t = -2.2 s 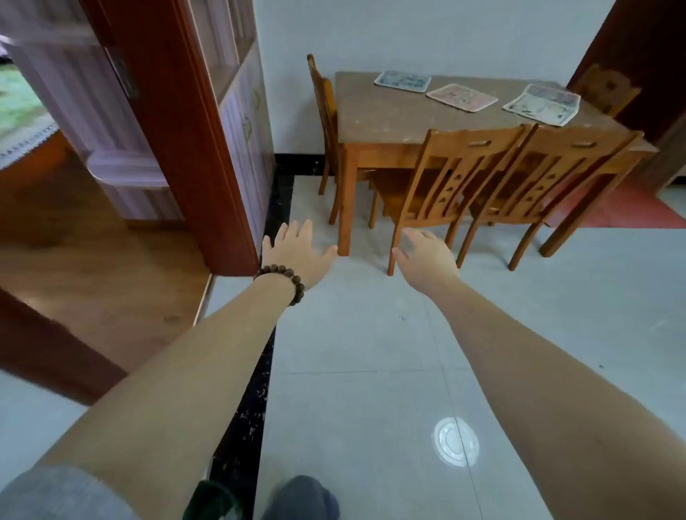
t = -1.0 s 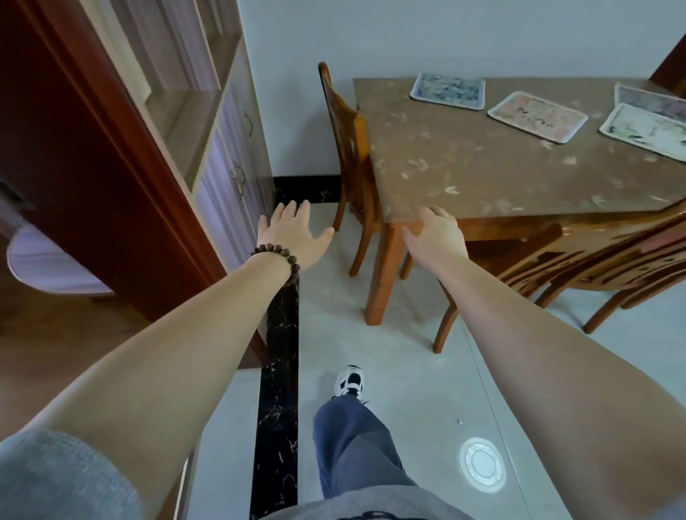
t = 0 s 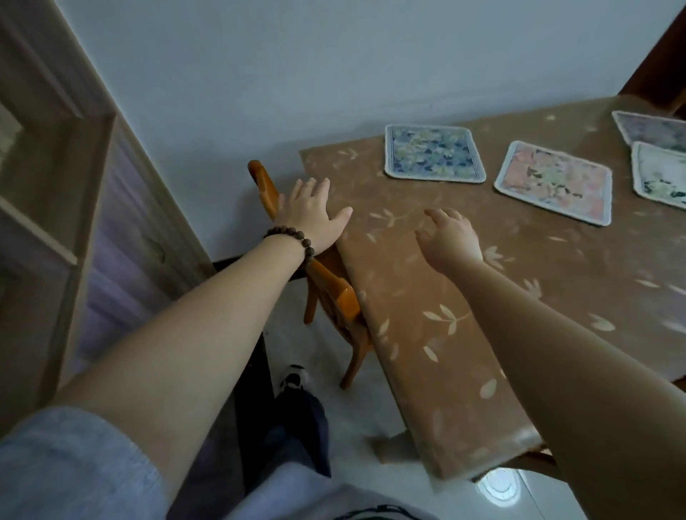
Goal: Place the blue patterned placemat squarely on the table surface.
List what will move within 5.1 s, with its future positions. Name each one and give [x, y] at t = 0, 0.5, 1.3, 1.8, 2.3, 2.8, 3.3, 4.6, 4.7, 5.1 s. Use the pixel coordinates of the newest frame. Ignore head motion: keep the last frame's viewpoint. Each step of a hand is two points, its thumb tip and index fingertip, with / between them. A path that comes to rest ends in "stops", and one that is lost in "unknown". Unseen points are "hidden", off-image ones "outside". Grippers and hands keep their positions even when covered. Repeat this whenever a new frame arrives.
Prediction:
blue floral placemat: [433, 153] [433, 153] [433, 153] [430, 153] [431, 153] [427, 151] [412, 177] [406, 219] [407, 221] [409, 225]
left hand: [348, 205]/[323, 176] [365, 158]/[360, 140] [389, 156]/[388, 141] [390, 180]/[396, 158] [392, 172]/[401, 165] [395, 169]/[399, 171] [381, 203]/[387, 205] [380, 224]/[386, 199] [377, 218]/[383, 194] [379, 207]/[383, 186]
right hand: [421, 226]/[428, 209] [410, 176]/[424, 168] [420, 165]/[432, 159] [396, 176]/[414, 164] [394, 174]/[407, 166] [398, 175]/[399, 176] [381, 209]/[384, 206] [377, 247]/[421, 236] [379, 242]/[424, 236] [383, 234]/[426, 241]

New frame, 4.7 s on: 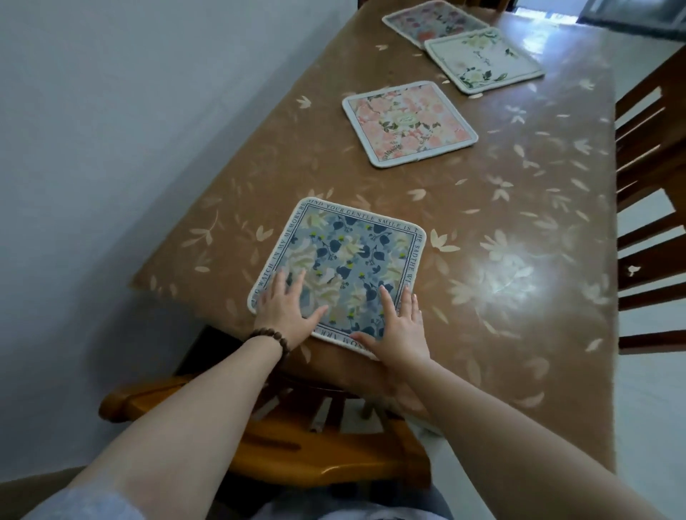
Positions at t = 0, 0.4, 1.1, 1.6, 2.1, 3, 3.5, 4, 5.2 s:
blue floral placemat: [341, 269] [340, 266] [349, 276] [331, 271] [320, 267] [323, 267] [325, 275] [329, 276] [327, 291]
left hand: [324, 305]/[300, 268] [306, 282]/[283, 251] [303, 294]/[289, 266] [297, 311]/[280, 283] [261, 281]/[245, 248] [281, 279]/[265, 241] [276, 333]/[261, 275] [277, 341]/[269, 284] [268, 349]/[260, 290]
right hand: [352, 330]/[385, 283] [345, 314]/[390, 284] [369, 281]/[411, 259] [350, 251]/[370, 223] [336, 270]/[359, 237] [333, 298]/[376, 275] [332, 322]/[385, 288] [321, 349]/[366, 312] [322, 372]/[367, 326]

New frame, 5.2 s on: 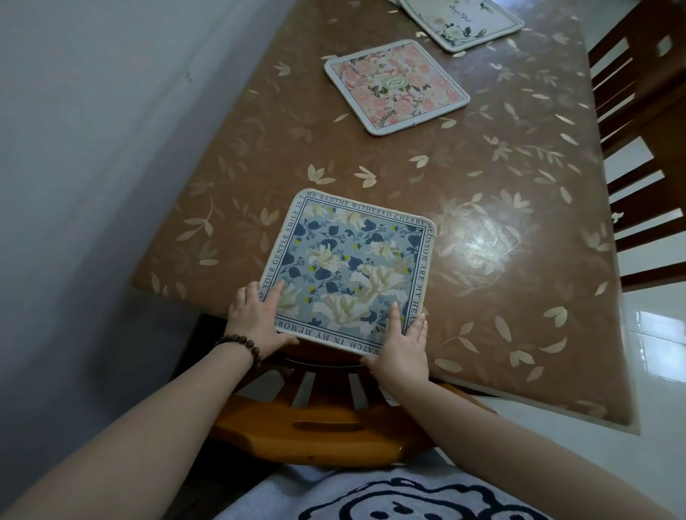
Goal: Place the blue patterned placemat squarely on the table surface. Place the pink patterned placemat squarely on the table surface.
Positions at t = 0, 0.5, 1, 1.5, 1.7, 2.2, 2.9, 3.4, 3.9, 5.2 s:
left hand: [301, 336]/[280, 277] [352, 279]/[328, 242] [457, 272]/[434, 236] [602, 264]/[568, 227] [662, 253]/[619, 218] [673, 203]/[630, 176] [631, 123]/[589, 117] [588, 134]/[550, 140] [552, 118]/[520, 119] [434, 110]/[420, 102]
right hand: [361, 351]/[399, 298] [411, 290]/[444, 263] [528, 285]/[549, 266] [669, 272]/[672, 250] outside outside [658, 102]/[639, 84] [591, 99]/[567, 85] [550, 84]/[525, 77] [464, 97]/[457, 100]

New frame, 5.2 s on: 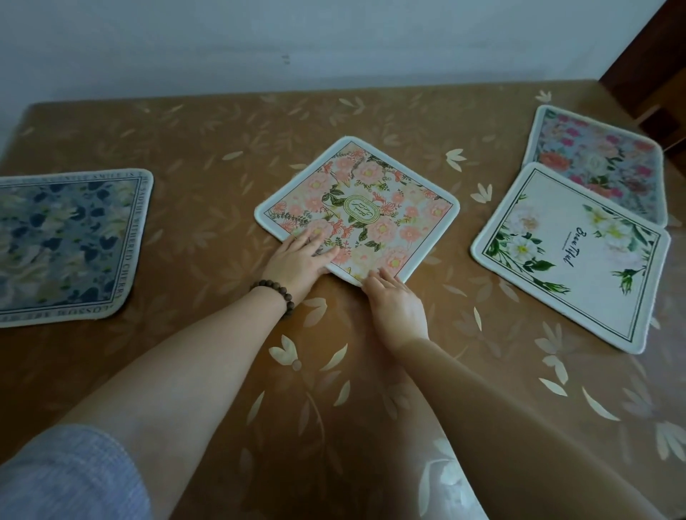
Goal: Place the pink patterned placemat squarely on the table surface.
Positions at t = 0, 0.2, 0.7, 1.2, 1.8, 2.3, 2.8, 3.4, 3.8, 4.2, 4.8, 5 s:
pink floral placemat: [359, 210] [343, 223] [299, 298] [272, 387] [275, 386] [277, 386] [260, 396] [277, 429] [280, 427] [272, 437] stops
left hand: [327, 261]/[338, 242] [323, 283]/[331, 264] [305, 389]/[305, 357] [309, 512]/[303, 463] [240, 421]/[205, 343] [247, 383]/[234, 309] [187, 466]/[159, 390] outside/[158, 508] outside outside outside outside
right hand: [372, 292]/[368, 286] [375, 307]/[366, 292] [374, 399]/[337, 376] [371, 494]/[342, 461] outside/[360, 435] outside/[370, 434] [352, 460]/[381, 401] outside/[380, 445] outside/[359, 467] outside/[354, 481] outside/[346, 486] outside/[350, 480]

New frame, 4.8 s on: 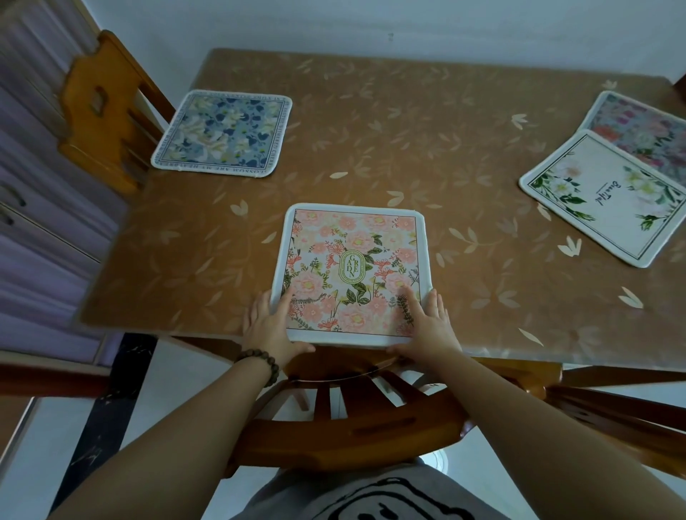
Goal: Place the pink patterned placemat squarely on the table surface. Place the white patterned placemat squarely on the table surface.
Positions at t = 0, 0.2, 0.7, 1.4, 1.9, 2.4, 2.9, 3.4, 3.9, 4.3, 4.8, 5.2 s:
white floral placemat with lettering: [607, 194] [607, 194] [607, 194] [607, 194] [607, 194] [607, 194] [607, 194] [607, 194] [607, 190] [606, 193] [592, 215] [586, 259]
left hand: [318, 344]/[289, 284] [324, 341]/[291, 283] [357, 275]/[336, 246] [553, 309]/[539, 262] [666, 331]/[640, 278] outside/[645, 272] [636, 283]/[598, 246] [601, 255]/[576, 215] [573, 225]/[567, 202] [566, 219]/[567, 207] [571, 258]/[563, 254] [596, 313]/[577, 309]
right hand: [384, 346]/[409, 280] [384, 341]/[412, 277] [434, 283]/[459, 253] [681, 352]/outside outside outside outside [617, 250]/[635, 226] [605, 241]/[610, 224] [615, 246]/[603, 232] [628, 276]/[604, 261] [653, 312]/[622, 310]

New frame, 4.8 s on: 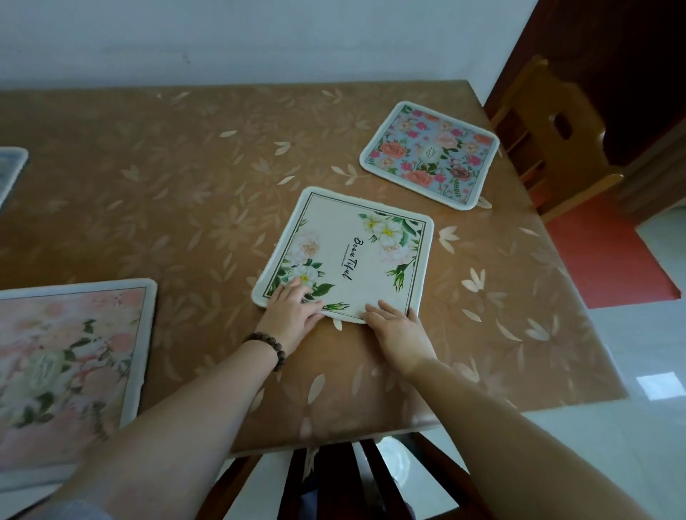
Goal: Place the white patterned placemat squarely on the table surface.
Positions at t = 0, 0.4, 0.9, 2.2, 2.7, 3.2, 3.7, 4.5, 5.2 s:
white floral placemat with lettering: [349, 254] [326, 316] [323, 341] [310, 336] [327, 351] [329, 353] [335, 360] [336, 359] [338, 371]
left hand: [318, 312]/[319, 306] [322, 385]/[317, 377] [311, 406]/[282, 352] [265, 359]/[231, 316] [311, 431]/[252, 375] [305, 443]/[262, 381] [305, 452]/[249, 379] [305, 453]/[242, 382] [427, 352]/[403, 305]
right hand: [378, 324]/[360, 308] [385, 372]/[362, 370] [368, 424]/[388, 343] [385, 369]/[389, 341] [358, 430]/[395, 348] [374, 435]/[398, 357] [387, 439]/[430, 361] [390, 435]/[434, 366] [544, 383]/[552, 353]

